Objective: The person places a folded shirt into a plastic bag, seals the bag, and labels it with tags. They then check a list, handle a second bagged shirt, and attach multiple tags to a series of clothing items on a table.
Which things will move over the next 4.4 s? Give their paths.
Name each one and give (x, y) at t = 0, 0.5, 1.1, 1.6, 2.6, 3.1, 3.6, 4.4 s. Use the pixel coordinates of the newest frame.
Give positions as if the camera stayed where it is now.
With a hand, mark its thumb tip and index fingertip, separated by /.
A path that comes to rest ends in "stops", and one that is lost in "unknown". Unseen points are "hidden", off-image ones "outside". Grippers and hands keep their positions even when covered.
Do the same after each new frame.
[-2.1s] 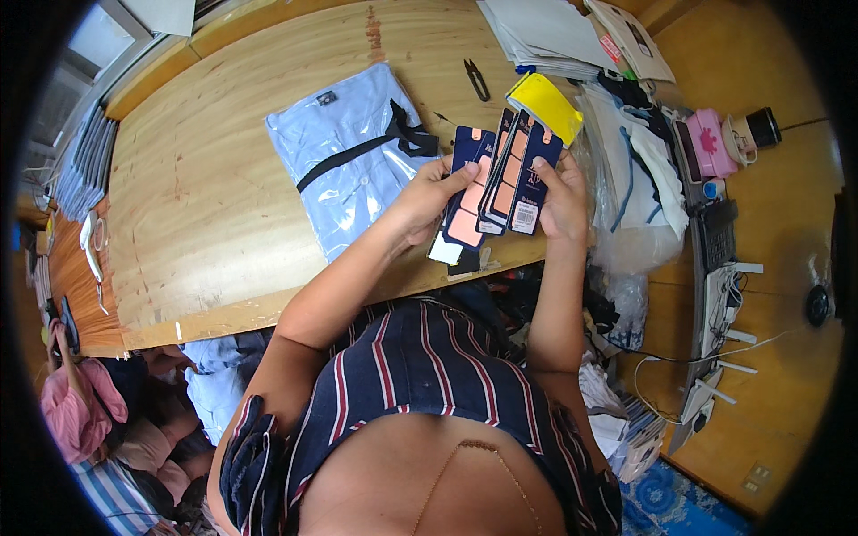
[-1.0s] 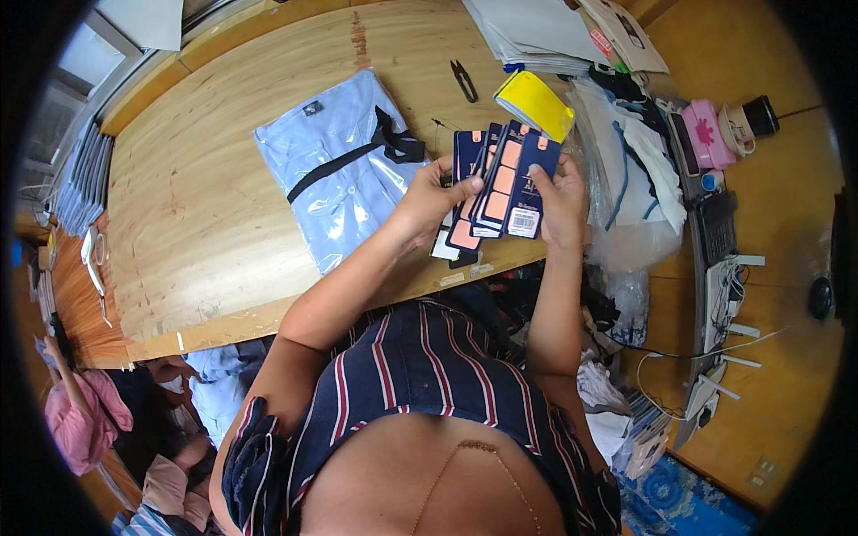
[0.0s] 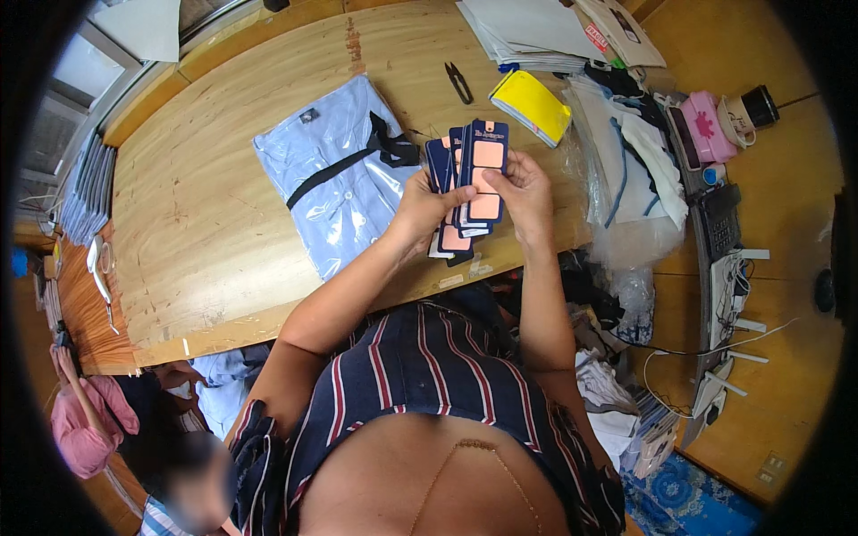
bagged blue shirts tied with black ribbon: (338, 169) (338, 169) (304, 155) (317, 157) (307, 141) stops
navy hang tag with pink squares: (488, 172) (512, 174) (491, 170) (478, 184) (465, 189) stops
navy logo hang tag with barcode: hidden (471, 175) (376, 159) (412, 194) (417, 209) (433, 208) (452, 232) (471, 234)
navy logo hang tag set: hidden hidden hidden hidden (523, 182) (535, 201) hidden hidden
black and white hang tag pair: hidden hidden hidden (400, 258) (380, 229) stops
left hand: (473, 191)/(470, 176) (460, 180)/(462, 168) (361, 166)/(363, 154) (401, 198)/(398, 183) (397, 213)/(374, 178) (441, 175)/(442, 170) (455, 207)/(455, 196) (471, 207)/(470, 200)
right hand: (486, 172)/(496, 152) (523, 171)/(527, 147) (503, 162)/(510, 145) (492, 159)/(491, 159) (541, 173)/(557, 152) (537, 198)/(526, 195) (520, 211)/(515, 206) (493, 200)/(491, 190)

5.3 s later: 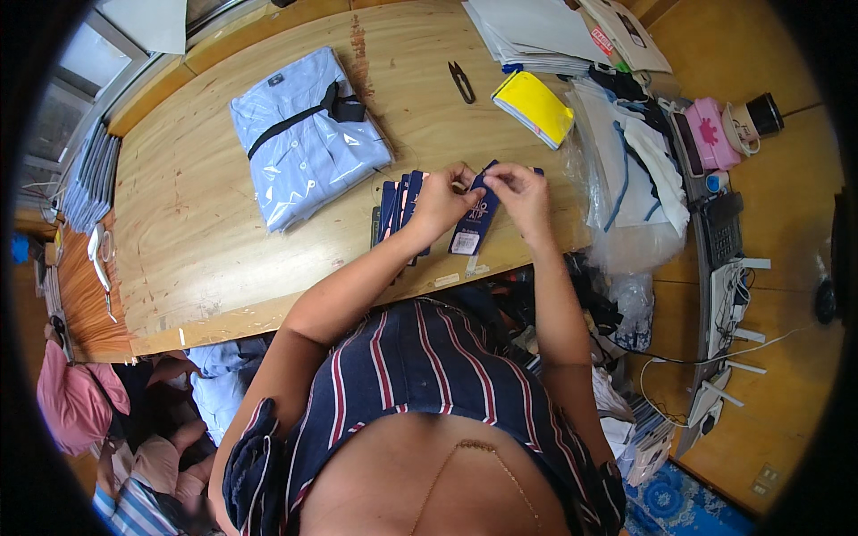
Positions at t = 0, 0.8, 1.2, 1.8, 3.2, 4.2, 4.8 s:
navy hang tag with pink squares: (477, 204) (459, 195) (453, 179) stops
navy logo hang tag with barcode: (476, 214) (472, 172) (488, 162) stops
navy logo hang tag set: hidden hidden hidden hidden hidden (529, 192) (551, 214)
navy and pink hang tag pair: hidden hidden hidden hidden (418, 217) (416, 240) (416, 240)
navy and pink hang tag pair: hidden (414, 218) (413, 195) (406, 198) (409, 170) hidden (381, 199)
left hand: (481, 194)/(474, 187) (396, 181)/(396, 174) (417, 182)/(407, 173) (392, 162)/(398, 174) (408, 253)/(414, 236) (544, 157)/(551, 161) (391, 182)/(390, 172)
right hand: (487, 184)/(489, 176) (431, 174)/(442, 153) (429, 160)/(432, 154) (413, 153)/(414, 143) (471, 29)/(462, 31) (551, 139)/(549, 155) (549, 132)/(544, 134)

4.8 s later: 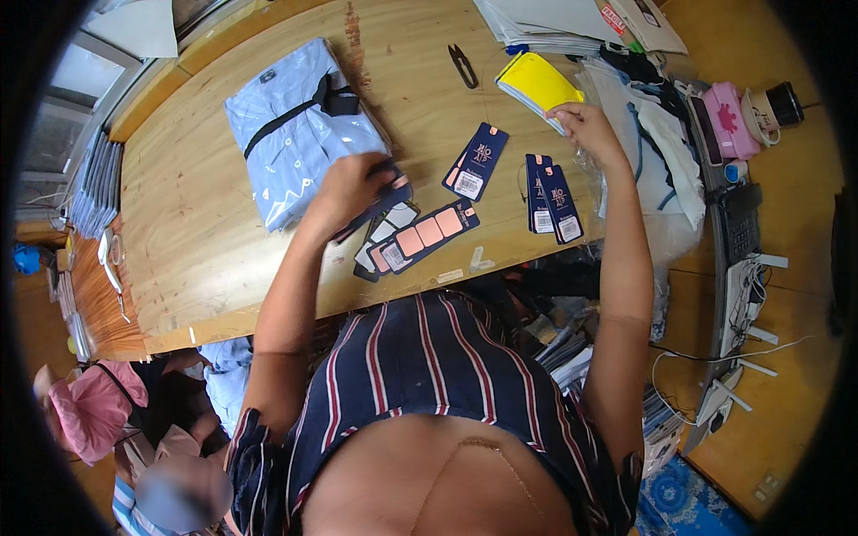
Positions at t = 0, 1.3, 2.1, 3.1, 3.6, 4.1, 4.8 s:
navy logo hang tag set: (560, 204) (456, 172) (495, 226) (499, 226) (500, 228) (471, 224) (538, 178)
navy and pink hang tag pair: (379, 194) (340, 228) stops
left hand: (388, 176)/(388, 166) (480, 212)/(481, 202) (506, 205)/(507, 199) (506, 199)/(510, 195) (510, 195)/(512, 191) (503, 194)/(508, 180) (535, 183)/(558, 153)
right hand: (556, 117)/(551, 119) (568, 195)/(558, 186) (524, 219)/(525, 214) (522, 209)/(528, 204) (517, 202)/(519, 195) (526, 198)/(522, 183) (507, 235)/(479, 191)

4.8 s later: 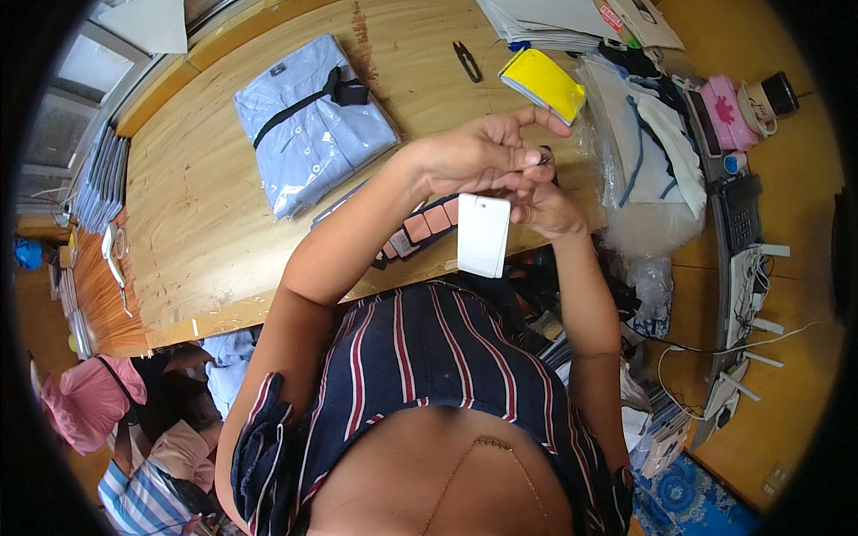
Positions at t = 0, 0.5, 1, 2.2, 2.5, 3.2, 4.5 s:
navy logo hang tag set: (544, 163) (591, 209) (546, 186) stops
navy and pink hang tag pair: (335, 209) (335, 209) (366, 202) (346, 221) (362, 217) (362, 217) (339, 228)
black and white hang tag pair: (396, 213) (396, 213) (396, 213) (396, 213) (396, 213) (430, 155) (431, 89)
left hand: (543, 159)/(564, 134) (387, 152)/(388, 133) (364, 223)/(357, 185) (338, 209)/(333, 197) (356, 183)/(355, 167) (418, 89)/(419, 89) (333, 211)/(331, 206)
right hand: (515, 216)/(487, 175) (604, 181)/(599, 155) (576, 154)/(590, 146) (403, 156)/(410, 151) (393, 153)/(399, 150) (664, 135)/(665, 132) (785, 151)/(785, 143)

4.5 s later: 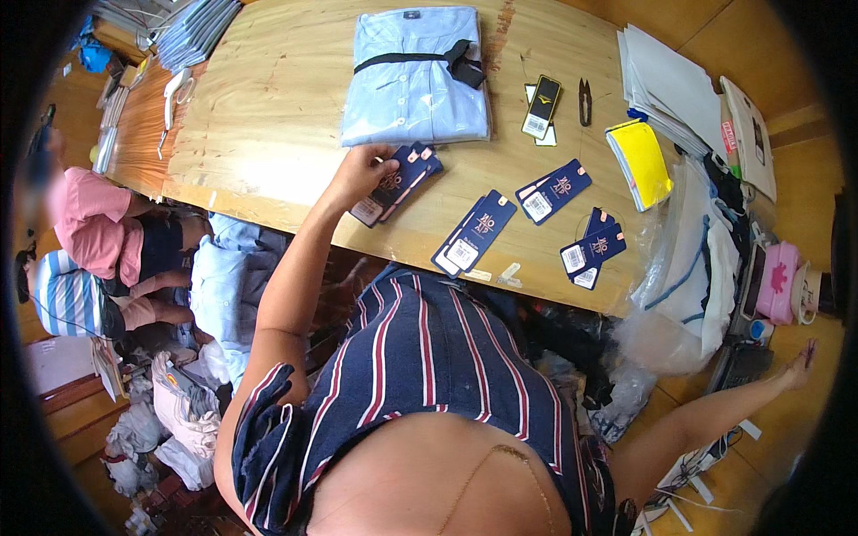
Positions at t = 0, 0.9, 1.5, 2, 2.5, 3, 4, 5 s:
navy and pink hang tag pair: (475, 233) (475, 233) (475, 233) (475, 233) (475, 233) (475, 233) (507, 246) (455, 221)
navy and pink hang tag pair: (393, 185) (474, 194) (477, 194) (471, 203) (418, 280) (575, 192) (564, 189) (564, 189)
navy hang tag with pink squares: (418, 180) (402, 174) stops
left hand: (396, 167)/(397, 162) (476, 175)/(452, 175) (469, 197)/(450, 188) (456, 185)/(470, 180) (404, 95)/(404, 97) (427, 144)/(427, 137) (459, 239)/(475, 199) (475, 237)/(493, 198)
right hand: (809, 346)/(813, 339) (521, 206)/(525, 203) (501, 195)/(509, 199) (482, 200)/(491, 202) (442, 270)/(439, 246) (586, 181)/(603, 153) (552, 242)/(563, 227) (479, 227)/(478, 214)

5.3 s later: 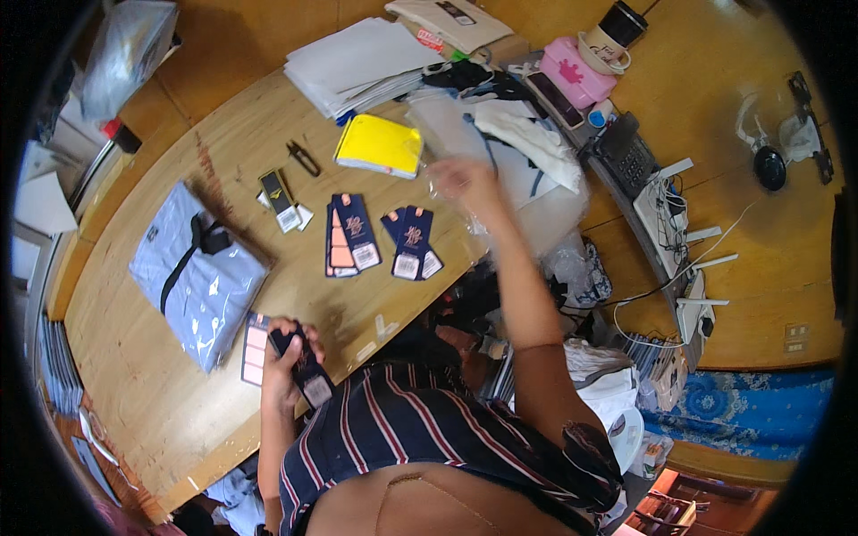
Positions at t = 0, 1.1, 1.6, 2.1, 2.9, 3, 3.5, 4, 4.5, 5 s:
navy and pink hang tag pair: (303, 366) (319, 354) (328, 339) (332, 332) (331, 336) (327, 341) (306, 364) (297, 366) (303, 346) (286, 318)
left hand: (302, 337)/(296, 327) (310, 346)/(294, 325) (308, 331)/(292, 312) (313, 323)/(299, 305) (304, 325)/(300, 306) (298, 329)/(301, 309) (284, 351)/(300, 346) (278, 352)/(293, 348) (291, 331)/(300, 323) (311, 288)/(322, 284)
right hand: (451, 181)/(443, 170) (593, 125)/(595, 122) (601, 137)/(603, 122) (590, 136)/(592, 129) (584, 111)/(584, 112) (583, 116)/(583, 117) (597, 99)/(596, 101) (607, 109)/(609, 111) (619, 66)/(622, 64) (338, 265)/(338, 262)

